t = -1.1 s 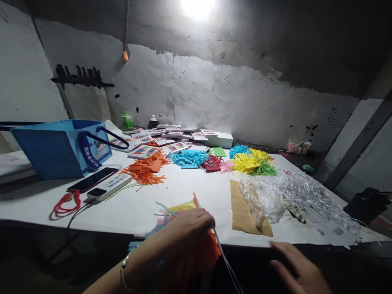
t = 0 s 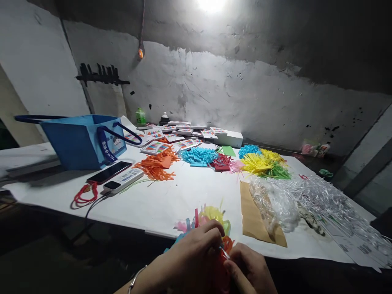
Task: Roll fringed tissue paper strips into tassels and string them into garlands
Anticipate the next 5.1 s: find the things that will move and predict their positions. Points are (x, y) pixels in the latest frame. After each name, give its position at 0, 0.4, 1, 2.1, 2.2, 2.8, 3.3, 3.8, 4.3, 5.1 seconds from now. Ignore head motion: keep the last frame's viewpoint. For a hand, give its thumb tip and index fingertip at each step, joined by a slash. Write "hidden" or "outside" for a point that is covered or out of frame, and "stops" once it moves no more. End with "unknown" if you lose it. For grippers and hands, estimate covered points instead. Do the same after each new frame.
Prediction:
multicolored tissue tassel bundle: (209, 241) (220, 245) (221, 250) (228, 249) (226, 245) (222, 249) (222, 261) (230, 253) (225, 278) (227, 263)
left hand: (214, 254)/(217, 255) (227, 275)/(226, 237) (214, 268)/(222, 219) (225, 261)/(227, 253) (218, 254)/(225, 247) (225, 280)/(238, 272) (229, 283)/(241, 249) outside/(225, 224) (235, 287)/(237, 249) outside/(235, 263)
right hand: (228, 261)/(229, 271) (221, 254)/(220, 265) (221, 255)/(217, 240) (224, 268)/(237, 236) (230, 266)/(237, 249) unknown

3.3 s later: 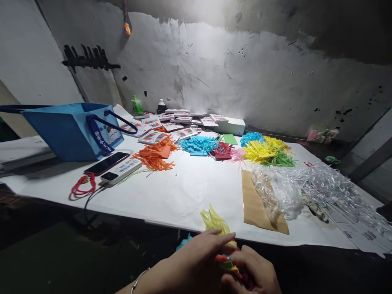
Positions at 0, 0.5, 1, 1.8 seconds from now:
multicolored tissue tassel bundle: (220, 253) (229, 244) (224, 271) (226, 255)
left hand: (228, 275)/(241, 241) (227, 292)/(224, 216) (234, 281)/(237, 239) outside/(234, 254)
right hand: (221, 282)/(221, 263) (221, 255)/(219, 254) (225, 249)/(220, 249) (225, 243)/(225, 241)

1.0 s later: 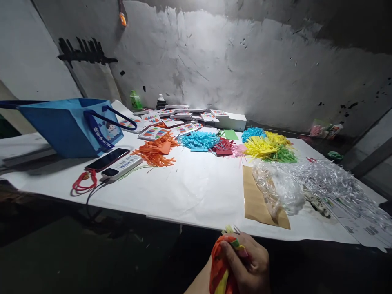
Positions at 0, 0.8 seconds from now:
multicolored tissue tassel bundle: (225, 265) (227, 250)
left hand: (235, 275)/(238, 234) (222, 291)/(236, 249)
right hand: (226, 244)/(221, 244) (226, 238)/(226, 236)

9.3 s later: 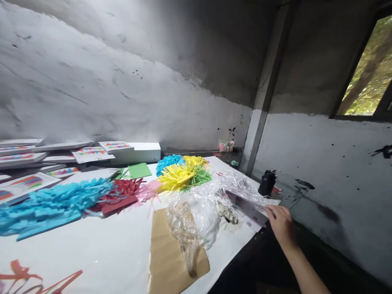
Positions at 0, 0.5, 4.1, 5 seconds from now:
flat cardboard tassel package: (248, 206) outside outside outside
right hand: (265, 208)/(266, 210) outside/(193, 291) unknown

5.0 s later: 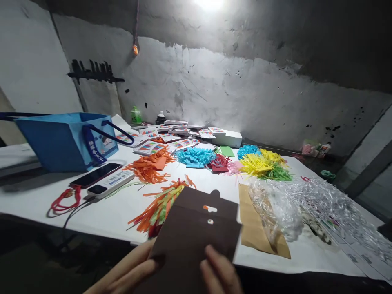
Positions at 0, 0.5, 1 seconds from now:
flat cardboard tassel package: (207, 248) (215, 256) (217, 259)

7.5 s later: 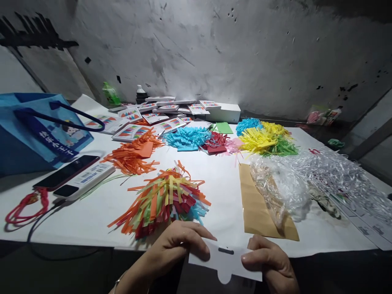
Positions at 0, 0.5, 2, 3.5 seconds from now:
flat cardboard tassel package: (222, 270) (218, 273) (212, 282) (215, 283)
left hand: (200, 248)/(210, 259) (205, 245)/(212, 224) (216, 235)/(217, 243) (222, 245)/(220, 245)
right hand: (252, 261)/(244, 263) (245, 251)/(239, 238) (235, 247)/(226, 242) (236, 256)/(234, 251)

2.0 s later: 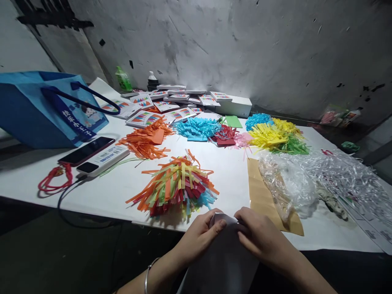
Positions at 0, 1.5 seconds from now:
left hand: (228, 219)/(227, 227) (233, 229)/(229, 229)
right hand: (243, 232)/(235, 227) (244, 240)/(242, 236)

